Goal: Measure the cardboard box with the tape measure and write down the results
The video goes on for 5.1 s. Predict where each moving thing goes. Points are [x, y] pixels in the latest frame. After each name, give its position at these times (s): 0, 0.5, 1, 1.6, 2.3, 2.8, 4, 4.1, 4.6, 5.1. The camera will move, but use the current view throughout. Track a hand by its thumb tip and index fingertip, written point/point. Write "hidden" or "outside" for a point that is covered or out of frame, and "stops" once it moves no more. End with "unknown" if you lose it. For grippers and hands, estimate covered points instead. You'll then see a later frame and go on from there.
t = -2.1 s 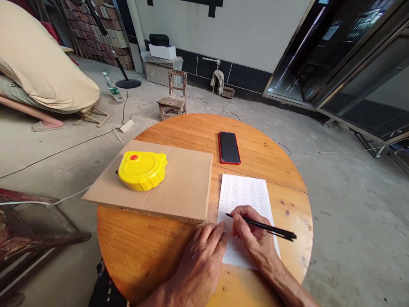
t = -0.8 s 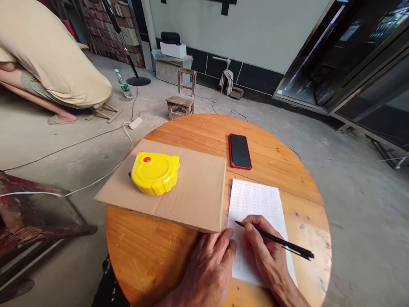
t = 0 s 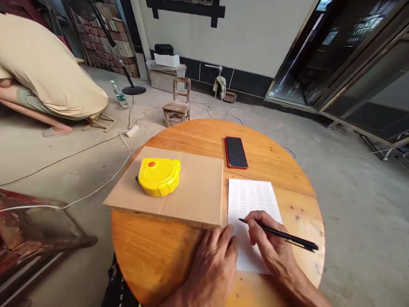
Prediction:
black pen: [279, 234] [263, 232] [264, 233] [273, 230] [260, 231] stops
right hand: [247, 219]/[244, 225] [239, 219]/[236, 226] [240, 220]/[238, 229] [247, 218]/[245, 227] [237, 220]/[235, 228] stops

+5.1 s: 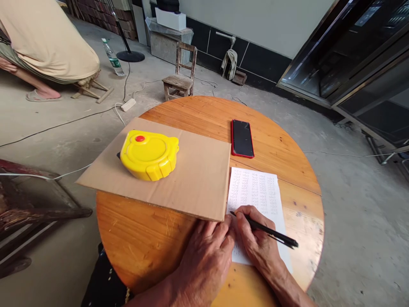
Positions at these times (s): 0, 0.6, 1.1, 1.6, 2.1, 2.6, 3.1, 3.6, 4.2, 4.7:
black pen: [265, 229] [269, 228] [266, 227] [266, 227] [272, 230] [271, 229] [276, 228] [271, 227] [270, 227] [285, 224]
right hand: [239, 213]/[236, 222] [242, 212]/[239, 220] [241, 213]/[238, 221] [241, 213]/[238, 222] [245, 214]/[242, 220] [244, 214]/[240, 221] [249, 213]/[246, 220] [245, 212]/[242, 220] [244, 213]/[242, 221] [258, 207]/[253, 209]

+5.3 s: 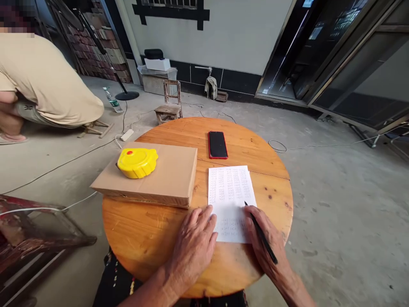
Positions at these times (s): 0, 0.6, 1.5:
black pen: [261, 233] [266, 238] [233, 195]
left hand: [210, 232]/[216, 218] [210, 242]/[220, 226] [222, 250]/[229, 233]
right hand: [248, 221]/[244, 212] [253, 222]/[246, 212] [256, 222]/[253, 208]

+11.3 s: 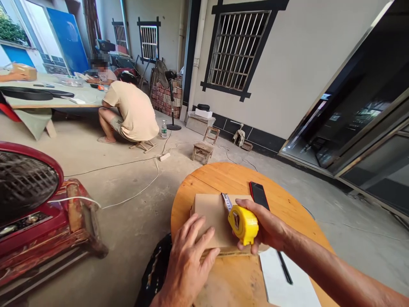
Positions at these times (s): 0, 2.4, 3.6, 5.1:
black pen: [283, 264] [283, 264] [333, 277] [337, 287]
yellow tape measure: [243, 223] hidden [222, 203] [222, 203]
brown cardboard box: [222, 223] [233, 215] stops
white paper sheet with writing: [288, 278] [288, 278] [288, 278] [285, 269]
left hand: [210, 243]/[215, 231] [224, 278]/[225, 262] outside outside

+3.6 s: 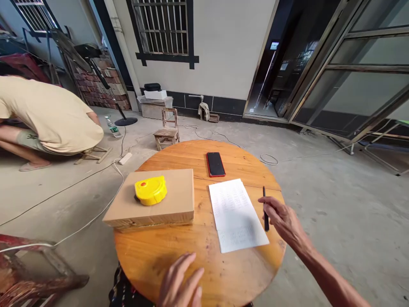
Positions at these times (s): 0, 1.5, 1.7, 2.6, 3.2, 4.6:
black pen: [265, 209] [265, 217] [295, 234] [285, 235] [256, 222] [241, 223]
left hand: [190, 282]/[202, 270] [230, 268]/[233, 253] [230, 268]/[234, 252] [223, 262]/[231, 250] [223, 242]/[230, 232] [220, 238]/[227, 231]
right hand: [265, 205]/[258, 202] [270, 219]/[260, 208] [275, 225]/[274, 225] [267, 225]/[261, 224] [234, 214]/[232, 219] [223, 216]/[220, 222]

